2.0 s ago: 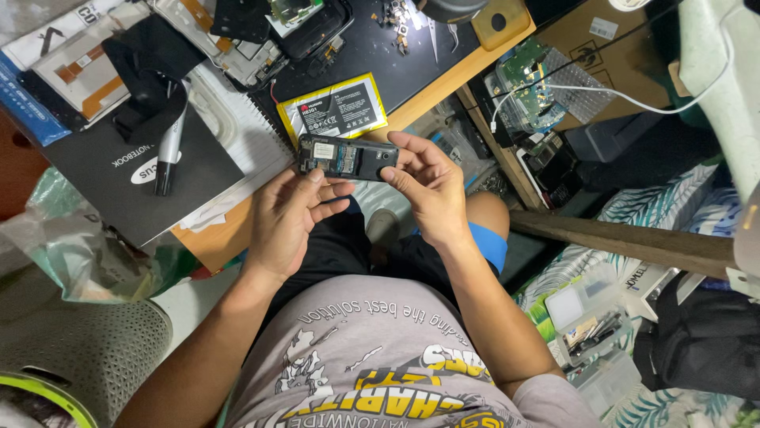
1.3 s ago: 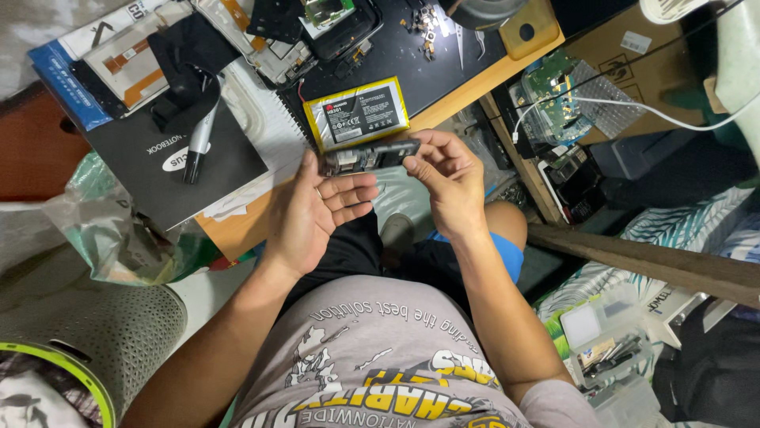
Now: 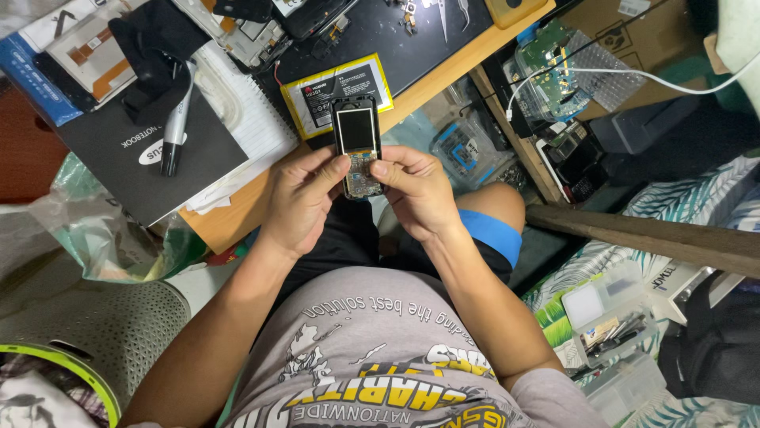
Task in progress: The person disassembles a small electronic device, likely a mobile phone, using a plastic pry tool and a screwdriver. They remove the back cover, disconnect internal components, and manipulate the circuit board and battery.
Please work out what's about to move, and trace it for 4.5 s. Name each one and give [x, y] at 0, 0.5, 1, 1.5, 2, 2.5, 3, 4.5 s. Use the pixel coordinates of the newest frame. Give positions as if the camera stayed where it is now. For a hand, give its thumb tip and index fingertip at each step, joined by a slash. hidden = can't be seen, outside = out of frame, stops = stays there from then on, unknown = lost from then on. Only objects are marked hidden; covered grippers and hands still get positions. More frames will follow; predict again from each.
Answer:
black phone housing frame: [357, 147] [352, 140] [353, 142] [366, 141] [370, 143] [364, 147] [371, 160] [364, 152]
phone circuit board with screen: [357, 152] [354, 144] [360, 147] [374, 145] [379, 149] [375, 153] [367, 164] [366, 155]
left hand: [341, 161]/[356, 149] [346, 162]/[344, 160] [359, 166]/[359, 154] [366, 164]/[372, 153] [370, 168]/[375, 163] [363, 170]/[368, 166] [356, 169]/[369, 169] [348, 170]/[355, 148]
right hand: [379, 166]/[371, 154] [372, 171]/[388, 141] [368, 184]/[381, 145] [378, 182]/[399, 147] [387, 184]/[403, 148] [372, 191]/[393, 151] [376, 176]/[388, 118] [360, 188]/[386, 154]

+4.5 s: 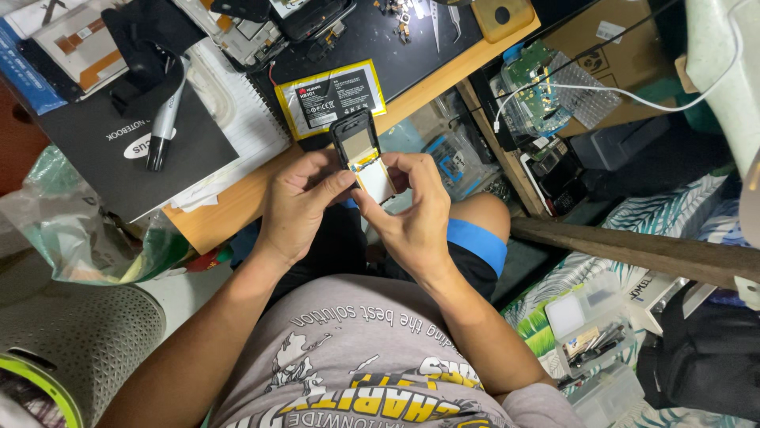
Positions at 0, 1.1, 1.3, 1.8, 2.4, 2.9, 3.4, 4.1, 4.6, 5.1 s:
black phone housing frame: [362, 157] [350, 164] [354, 170] [350, 186] [323, 164] [316, 163] [317, 163] [325, 271] [341, 325] [345, 309]
phone circuit board with screen: [365, 160] [353, 166] [356, 172] [350, 188] [322, 166] [314, 165] [316, 164] [325, 274] [342, 328] [346, 310]
curved metal tweezers: [456, 21] [456, 21] [456, 21] [456, 21] [456, 21] [455, 29] [453, 35] [438, 330] outside outside
left hand: [346, 175]/[353, 154] [331, 157]/[345, 156] [337, 163]/[345, 165] [337, 163]/[337, 172] [313, 134]/[314, 142] [307, 139]/[303, 140] [309, 139]/[302, 141] [308, 247]/[322, 254] [326, 321]/[338, 299] [330, 307]/[342, 275]
right hand: [358, 192]/[384, 159] [352, 199]/[360, 167] [366, 171]/[372, 152] [367, 169]/[358, 170] [418, 114]/[419, 105] outside [458, 70]/[464, 51] [418, 288]/[425, 278] [374, 367]/[384, 375] [374, 347]/[377, 357]

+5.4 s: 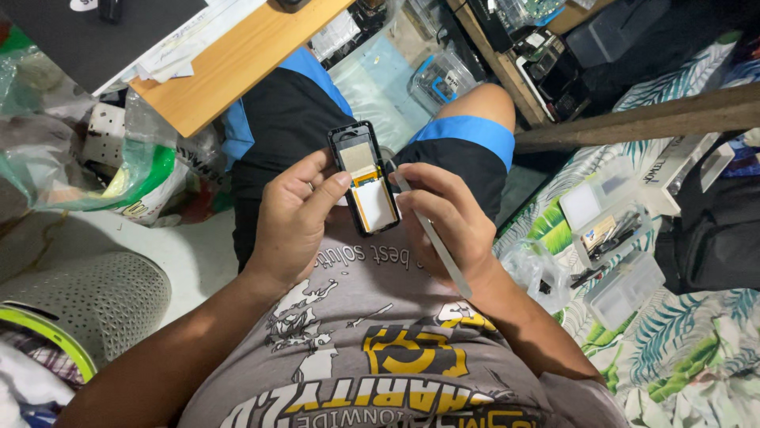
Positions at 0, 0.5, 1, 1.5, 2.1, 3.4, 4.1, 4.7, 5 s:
black phone housing frame: [365, 178] [360, 170] [360, 175] [360, 176] [360, 179] [369, 180] [365, 178] [324, 135] [222, 18]
phone circuit board with screen: [366, 180] [362, 171] [362, 176] [363, 177] [362, 180] [374, 184] [406, 162] [413, 165] [400, 169]
curved metal tweezers: [429, 227] [430, 215] [410, 230] [404, 235] [441, 210] [412, 174] [451, 147] [453, 145] [441, 146]
left hand: [346, 175]/[359, 149] [344, 168]/[353, 142] [345, 176]/[357, 157] [347, 177]/[354, 148] [340, 171]/[361, 158] [352, 184]/[355, 151] [347, 176]/[362, 147] [309, 124]/[310, 91] [203, 0]/outside
right hand: [402, 199]/[409, 191] [410, 191]/[421, 181] [401, 202]/[410, 193] [390, 199]/[397, 193] [412, 187]/[422, 182] [381, 198]/[394, 189] [427, 166]/[428, 158] [432, 165]/[434, 160] [421, 170]/[424, 163]

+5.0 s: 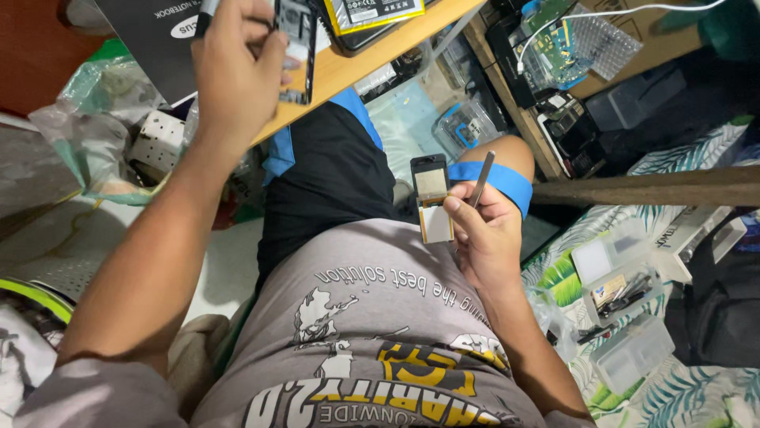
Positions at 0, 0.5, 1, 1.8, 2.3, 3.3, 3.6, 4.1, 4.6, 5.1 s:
black phone housing frame: [294, 50] [291, 29] stops
phone circuit board with screen: [432, 200] [423, 189] [417, 179] [404, 176] [400, 172] [401, 179] stops
curved metal tweezers: [481, 184] [471, 178] [466, 186] [456, 200] [453, 195] [442, 214] [461, 208] [495, 198] [486, 224] [477, 240]
left hand: [281, 33]/[269, 18] [287, 30]/outside [390, 186]/[399, 172] [389, 186]/[408, 186] [389, 189]/[404, 183] [393, 194]/[412, 180] [395, 196]/[414, 182] stops
right hand: [452, 203]/[455, 197] [441, 193]/[445, 189] [433, 196]/[444, 190] [415, 208]/[442, 176] [406, 213]/[435, 176] [403, 227]/[417, 203] [449, 198]/[438, 202] [499, 194]/[483, 186] [459, 212]/[467, 205] [446, 213]/[461, 211]

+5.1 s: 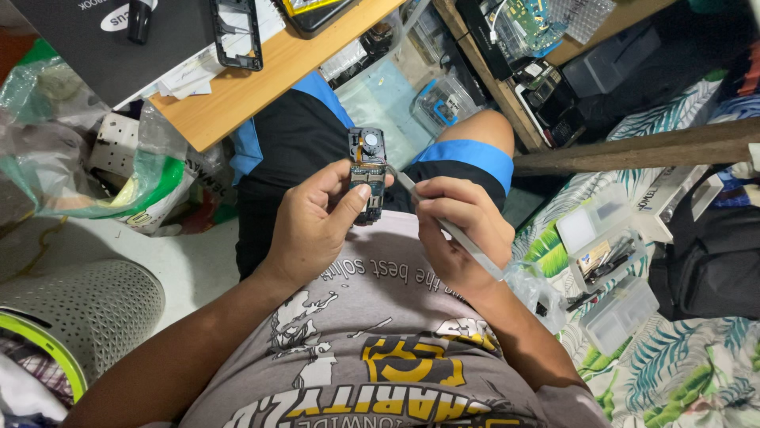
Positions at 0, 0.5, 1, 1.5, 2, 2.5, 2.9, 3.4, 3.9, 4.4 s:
curved metal tweezers: [451, 228] [452, 199] [452, 211] [443, 208] [451, 218] [454, 215] [455, 205] [442, 232] [443, 232] [439, 237]
right hand: [419, 202]/[431, 200] [432, 197]/[433, 191] [433, 202]/[431, 192] [423, 204]/[419, 191] [426, 203]/[430, 191] [431, 203]/[425, 190] [432, 194]/[426, 186] [414, 217]/[426, 202] [413, 214]/[425, 203] [405, 216]/[422, 203]

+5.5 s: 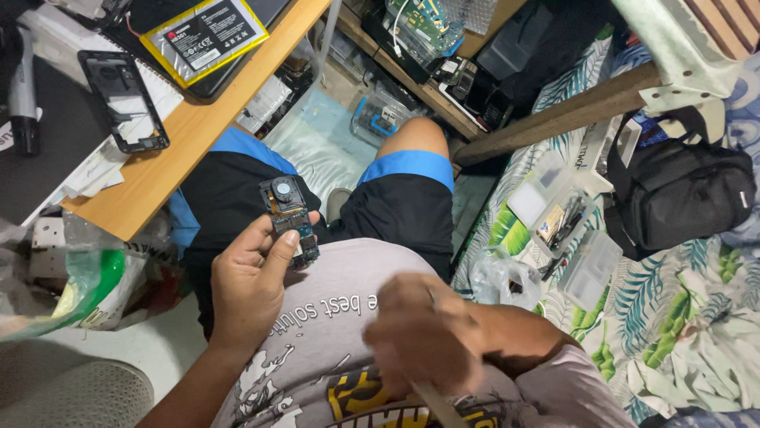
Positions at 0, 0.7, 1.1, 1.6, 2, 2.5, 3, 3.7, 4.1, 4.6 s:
curved metal tweezers: [435, 402] hidden hidden hidden hidden [366, 252] [355, 256] [357, 252] [370, 251] [364, 241]
right hand: [372, 371]/[398, 361] [414, 424]/[438, 409] [417, 415]/[435, 406] [420, 403]/[435, 402] [422, 392]/[435, 394] [329, 232]/[334, 226] [316, 229]/[322, 223] [318, 231]/[323, 225] [323, 227]/[328, 221] [323, 229]/[331, 223]

